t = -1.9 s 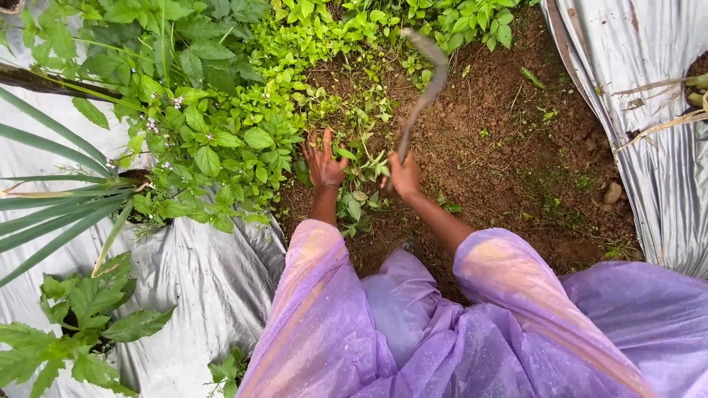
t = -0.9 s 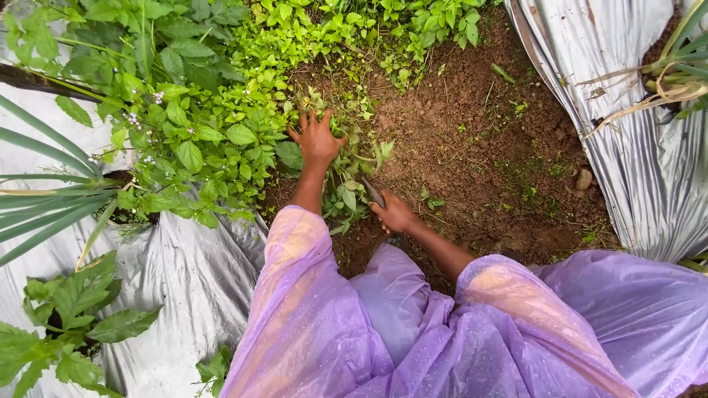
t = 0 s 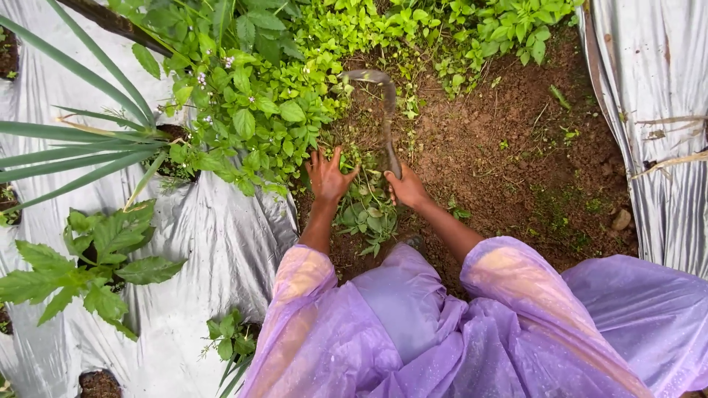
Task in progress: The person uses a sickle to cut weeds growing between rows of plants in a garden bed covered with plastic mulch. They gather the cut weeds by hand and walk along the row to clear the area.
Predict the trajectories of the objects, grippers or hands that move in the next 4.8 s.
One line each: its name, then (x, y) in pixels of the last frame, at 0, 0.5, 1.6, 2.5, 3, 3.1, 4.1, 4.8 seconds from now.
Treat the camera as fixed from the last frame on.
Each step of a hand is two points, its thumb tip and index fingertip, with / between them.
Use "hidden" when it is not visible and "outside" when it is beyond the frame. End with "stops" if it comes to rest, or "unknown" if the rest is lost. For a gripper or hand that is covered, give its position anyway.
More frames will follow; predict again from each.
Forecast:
curved metal sickle: (388, 122) (371, 151) (382, 121) (370, 149) (378, 182) (377, 174) (411, 99) (407, 96)
bunch of cut green weeds: (363, 206) (362, 212) (369, 212) (369, 212) (369, 213) (370, 213) (377, 220) (377, 220)
left hand: (362, 166)/(340, 147) (346, 153)/(339, 145) (346, 157)/(326, 135) (350, 164)/(324, 146) (348, 162)/(328, 147) (348, 162)/(330, 151) (343, 162)/(327, 150) (347, 167)/(329, 158)
right hand: (390, 173)/(393, 171) (383, 192)/(385, 184) (379, 171)/(381, 169) (388, 199)/(397, 184) (388, 203)/(391, 190) (390, 200)/(392, 188) (390, 158)/(389, 159) (393, 163)/(394, 160)

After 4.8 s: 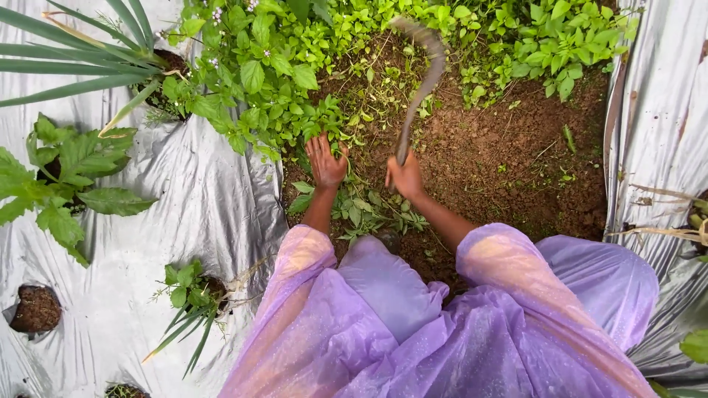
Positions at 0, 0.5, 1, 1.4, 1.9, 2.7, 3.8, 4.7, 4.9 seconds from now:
curved metal sickle: (421, 94) (417, 88) (381, 126) (352, 153) (360, 146) (392, 117) (398, 68) (371, 150) (376, 147)
left hand: (343, 147)/(327, 133) (342, 155)/(331, 140) (340, 177)/(327, 159) (331, 178)/(322, 156) (328, 178)/(321, 158) (333, 170)/(281, 143) (333, 178)/(322, 162) (339, 183)/(329, 168) (337, 178)/(329, 170)
right hand: (389, 157)/(391, 154) (398, 151)/(398, 145) (393, 182)/(395, 176) (371, 191)/(378, 176) (376, 189)/(376, 181) (400, 180)/(406, 168) (388, 142)/(390, 131) (396, 195)/(398, 182) (407, 191)/(412, 169)

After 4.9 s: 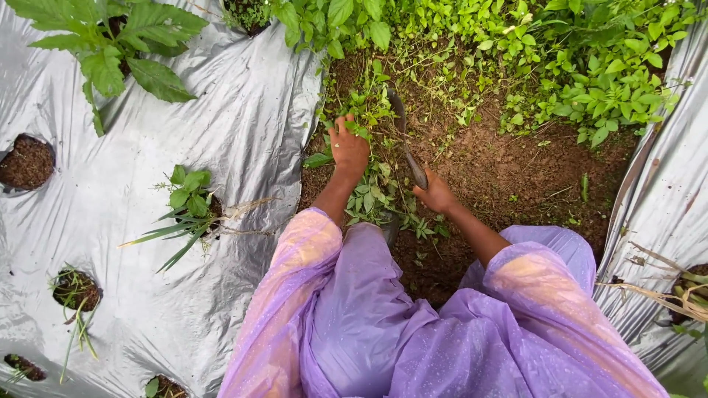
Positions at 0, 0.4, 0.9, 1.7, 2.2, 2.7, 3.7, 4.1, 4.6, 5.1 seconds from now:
curved metal sickle: (403, 138) (432, 126) (403, 115) (438, 73) (433, 86) (406, 130) (415, 111) (475, 80) (428, 100) (414, 146)
left hand: (359, 149)/(354, 141) (360, 105)/(334, 82) (340, 116)/(328, 107) (347, 134)/(340, 121) (356, 142)/(354, 136) (370, 92)/(347, 74) (367, 94)/(355, 82) (363, 97)/(364, 98) (367, 115)/(363, 100) (366, 137)/(362, 118)
right hand: (417, 188)/(427, 171) (429, 186)/(433, 179) (413, 170)/(425, 151) (417, 143)/(422, 133) (424, 151)/(427, 144) (406, 186)/(418, 171) (407, 167)/(425, 155) (432, 138)/(452, 130) (415, 158)/(419, 150) (422, 194)/(429, 176)

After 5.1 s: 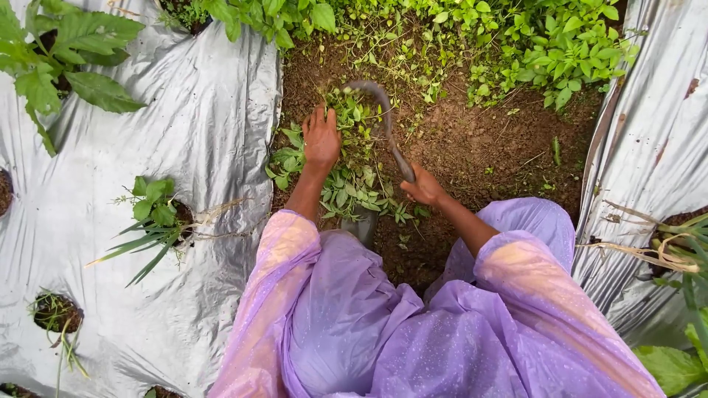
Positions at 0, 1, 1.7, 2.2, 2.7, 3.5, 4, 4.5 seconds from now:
curved metal sickle: (389, 133) (375, 166) (459, 106) (428, 102) (375, 163) (463, 87) (374, 154) (461, 88)
left hand: (338, 130)/(331, 111) (360, 175)/(343, 123) (358, 167)/(354, 118) (359, 156)/(355, 109) (358, 151)/(359, 108) (361, 154)/(352, 116) stops
right hand: (402, 181)/(408, 161) (381, 210)/(381, 198) (405, 141)/(417, 139) (398, 151)/(407, 145) (382, 201)/(385, 188) (410, 131)/(417, 126) (381, 198)/(386, 183) (411, 130)/(412, 133)

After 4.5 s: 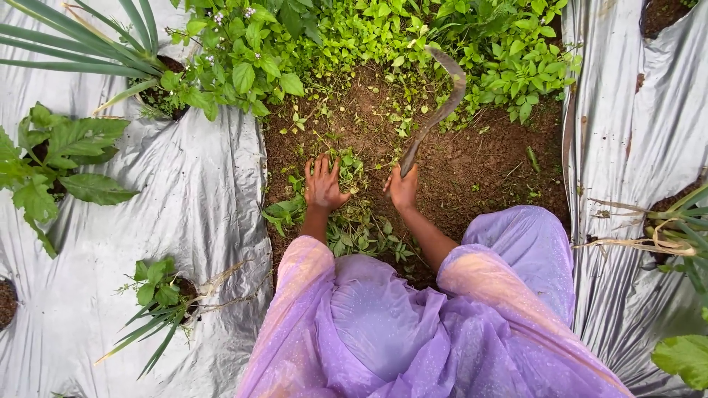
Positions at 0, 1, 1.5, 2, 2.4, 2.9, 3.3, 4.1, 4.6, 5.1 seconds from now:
curved metal sickle: (435, 118) (433, 112) (391, 134) (428, 144) stops
bunch of cut green weeds: (341, 210) (340, 213) (341, 214) (336, 212) (329, 201) (321, 197) (318, 194) (314, 182) (315, 174) (313, 176)
left hand: (350, 192)/(337, 160) (351, 193)/(338, 159) (355, 195)/(344, 157) (367, 219)/(352, 166) (392, 260)/(413, 237) (400, 250)/(406, 245) (361, 236)/(362, 233) (323, 232)/(333, 218) (324, 222)/(329, 212) (329, 212)/(354, 194)
right hand: (396, 164)/(398, 166) (394, 152)/(393, 150) (389, 179)/(394, 176) (436, 196)/(439, 198) (432, 197)/(434, 200) (435, 200)/(436, 202) (434, 195)/(436, 198) stops

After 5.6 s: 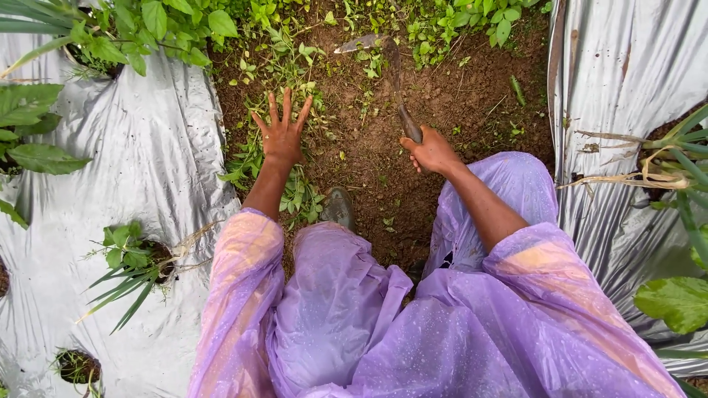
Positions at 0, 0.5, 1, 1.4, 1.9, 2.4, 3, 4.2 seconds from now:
curved metal sickle: (396, 86) (398, 84) (399, 85) (398, 86) (406, 52) (349, 46) (313, 72) (313, 72)
left hand: (304, 165)/(312, 97) (300, 149)/(309, 99) (272, 124)/(282, 93) (267, 124)/(248, 87) (290, 128)/(265, 88) (298, 118)/(267, 79) (295, 115)/(266, 80) (295, 112)/(265, 79)
right hand: (402, 141)/(410, 145) (405, 140)/(412, 145) (404, 140)/(412, 144) (402, 139)/(409, 144) (375, 103)/(377, 110) (319, 95)/(322, 95) (306, 116)/(312, 116) (309, 124)/(315, 126)

